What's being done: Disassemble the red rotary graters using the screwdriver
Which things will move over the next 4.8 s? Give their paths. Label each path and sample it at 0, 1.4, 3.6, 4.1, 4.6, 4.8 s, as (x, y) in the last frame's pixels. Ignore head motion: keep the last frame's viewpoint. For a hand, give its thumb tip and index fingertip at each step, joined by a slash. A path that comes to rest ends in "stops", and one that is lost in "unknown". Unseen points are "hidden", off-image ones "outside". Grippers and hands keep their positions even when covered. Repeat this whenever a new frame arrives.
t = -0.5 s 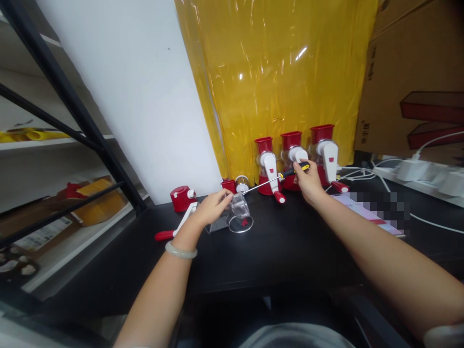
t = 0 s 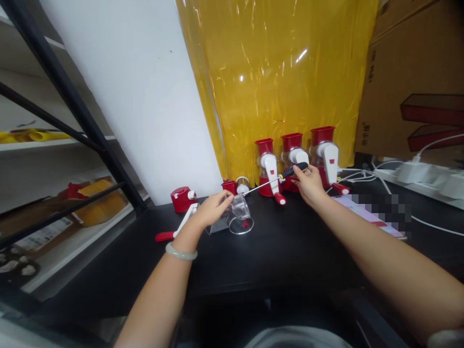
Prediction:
left hand: (233, 197)/(233, 203) (232, 197)/(228, 196) (236, 201)/(234, 212) (235, 203)/(231, 213) stops
right hand: (292, 165)/(301, 165) (294, 167)/(302, 165) (307, 167)/(305, 168) (307, 167)/(307, 166) unknown

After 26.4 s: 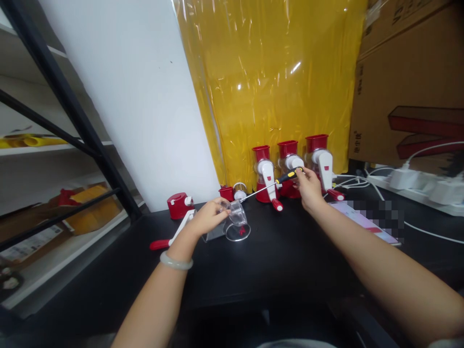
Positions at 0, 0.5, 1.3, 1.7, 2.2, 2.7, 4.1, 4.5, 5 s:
right hand: (295, 169)/(298, 168) (296, 170)/(298, 169) (297, 168)/(300, 168) (297, 172)/(300, 168) (296, 168)/(299, 168) (296, 173)/(297, 171) (296, 175)/(300, 170) (295, 179)/(299, 169) (294, 183)/(301, 172)

